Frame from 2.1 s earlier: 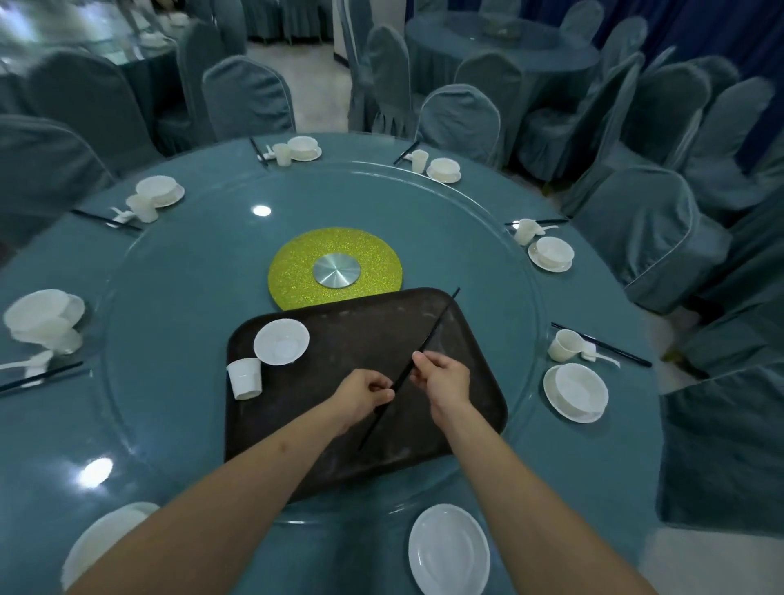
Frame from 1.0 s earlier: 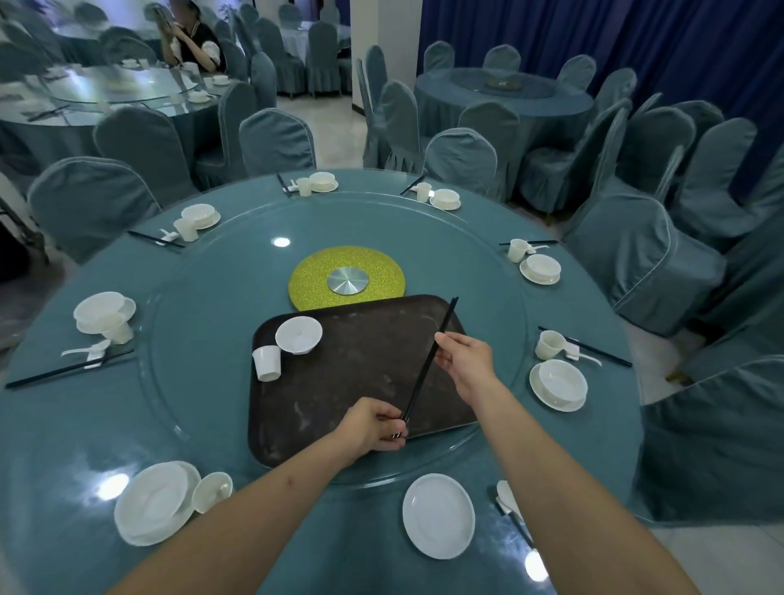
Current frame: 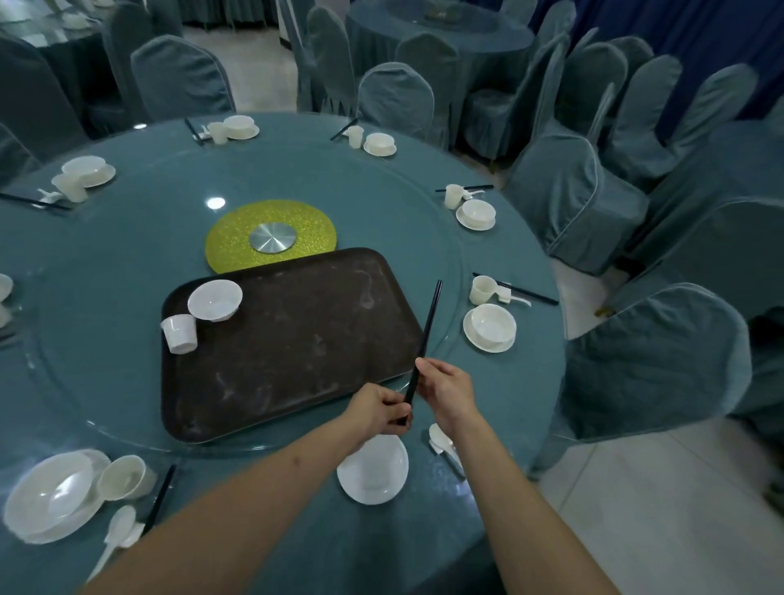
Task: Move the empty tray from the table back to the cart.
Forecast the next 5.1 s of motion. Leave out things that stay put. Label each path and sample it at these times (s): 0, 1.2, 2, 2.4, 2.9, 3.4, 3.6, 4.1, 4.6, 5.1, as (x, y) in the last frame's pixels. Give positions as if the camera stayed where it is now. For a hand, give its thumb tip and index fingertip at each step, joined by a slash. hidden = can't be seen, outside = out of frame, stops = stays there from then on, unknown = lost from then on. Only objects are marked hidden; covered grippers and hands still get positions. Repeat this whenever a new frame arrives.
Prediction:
pair of black chopsticks: (423, 352) (473, 435) (465, 441) (464, 442) (464, 440) (455, 432) stops
left hand: (404, 412)/(406, 417) (324, 415)/(321, 415) (323, 424)/(315, 416) (324, 425)/(315, 415) (322, 421)/(314, 414) (281, 400)/(284, 400) (255, 395)/(256, 394) (188, 382)/(193, 384) (170, 344)/(166, 348) (187, 325)/(165, 326)
right hand: (415, 364)/(415, 364) (477, 444)/(482, 449) (468, 449)/(471, 448) (469, 449)/(471, 450) (465, 436)/(473, 436) (411, 393)/(413, 402) (367, 384)/(367, 390) (285, 357)/(278, 363) (257, 334)/(249, 337) (247, 314)/(243, 316)

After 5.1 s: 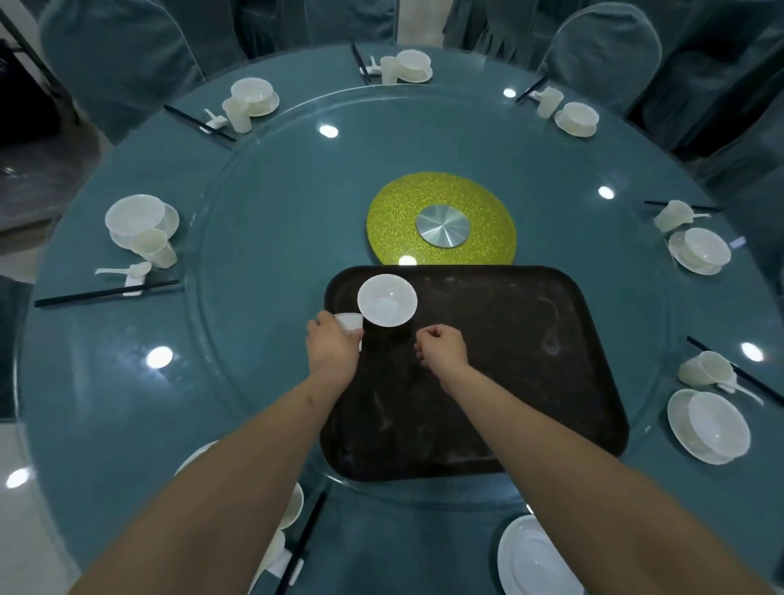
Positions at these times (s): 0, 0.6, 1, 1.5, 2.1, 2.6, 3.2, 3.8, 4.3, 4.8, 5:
small white cup: (349, 329) (349, 328) (348, 338) (371, 360) (417, 407) (474, 469) (474, 514) (476, 531) (484, 528) (536, 543) (571, 560)
small white bowl: (387, 301) (388, 300) (408, 309) (444, 335) (515, 390) (562, 470) (549, 542) (535, 548) (541, 557) stops
left hand: (356, 331)/(331, 324) (356, 335)/(333, 325) (356, 346)/(339, 339) (379, 378)/(359, 364) (431, 438)/(405, 408) (493, 509)/(459, 463) (497, 560)/(469, 514) (498, 580)/(474, 533) (507, 576)/(481, 526) outside/(536, 532) outside/(570, 547)
right hand: (423, 335)/(418, 336) (409, 319)/(411, 318) (429, 334)/(432, 331) (468, 370)/(471, 364) (548, 438)/(547, 435) (603, 521)/(596, 523) outside outside outside outside (635, 592)/(629, 578)

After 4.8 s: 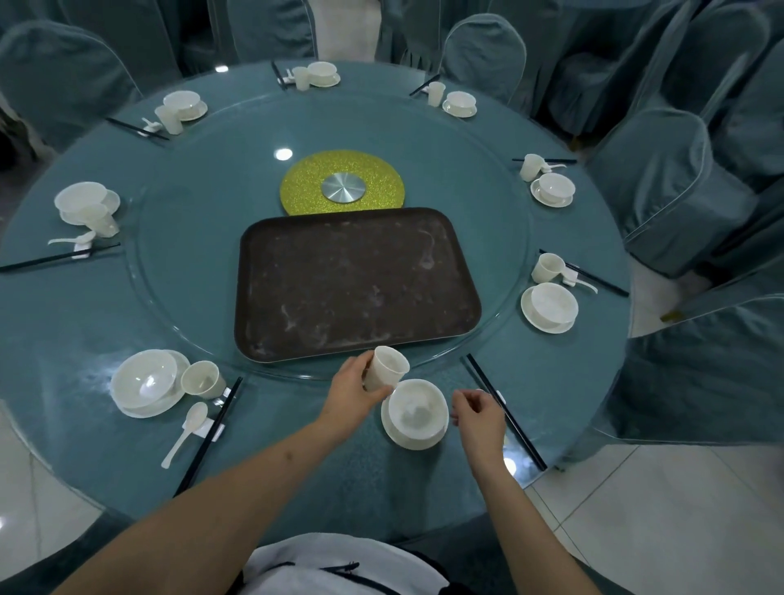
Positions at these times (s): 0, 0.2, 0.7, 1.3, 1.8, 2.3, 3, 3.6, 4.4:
small white cup: (386, 368) (408, 372) (415, 377) (462, 366) (458, 373) stops
left hand: (394, 390)/(381, 357) (412, 395)/(402, 359) (417, 398)/(415, 367) (365, 380)/(364, 367) (353, 380)/(353, 368) (331, 354)/(331, 344) (253, 289)/(248, 286) (240, 290)/(239, 295) (234, 289)/(239, 295)
right hand: (456, 395)/(455, 399) (439, 373)/(442, 372) (423, 374)/(426, 370) (453, 367)/(469, 362) (445, 383)/(466, 365) (445, 364)/(471, 347) (431, 271)/(440, 260) (444, 262)/(460, 250) (465, 266)/(465, 271)

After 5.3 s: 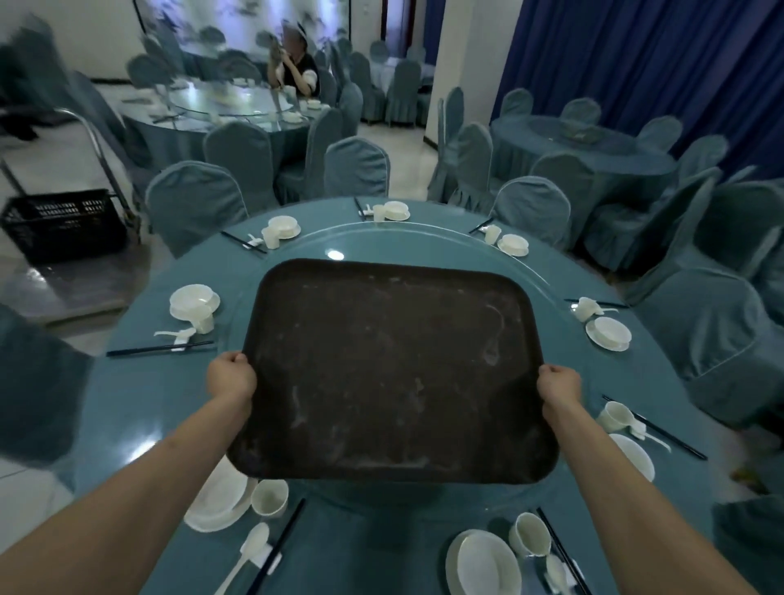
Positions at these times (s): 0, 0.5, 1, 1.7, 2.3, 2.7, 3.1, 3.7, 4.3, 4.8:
left hand: (240, 361)/(250, 360) outside/(18, 471) unknown
right hand: (546, 373)/(536, 377) (454, 378)/(447, 378) (206, 445)/(200, 436) outside unknown

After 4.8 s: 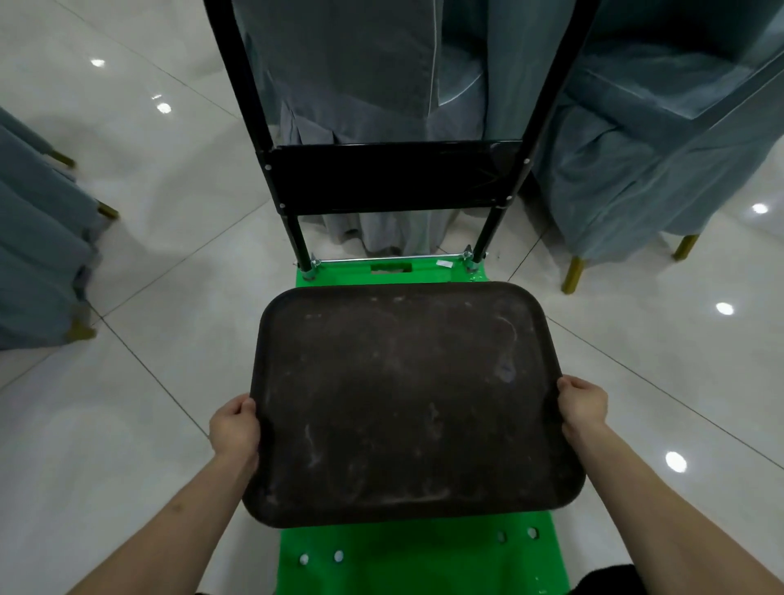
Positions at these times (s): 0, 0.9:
left hand: (249, 405)/(261, 399) (261, 372)/(266, 369)
right hand: (563, 384)/(552, 381) (524, 352)/(517, 348)

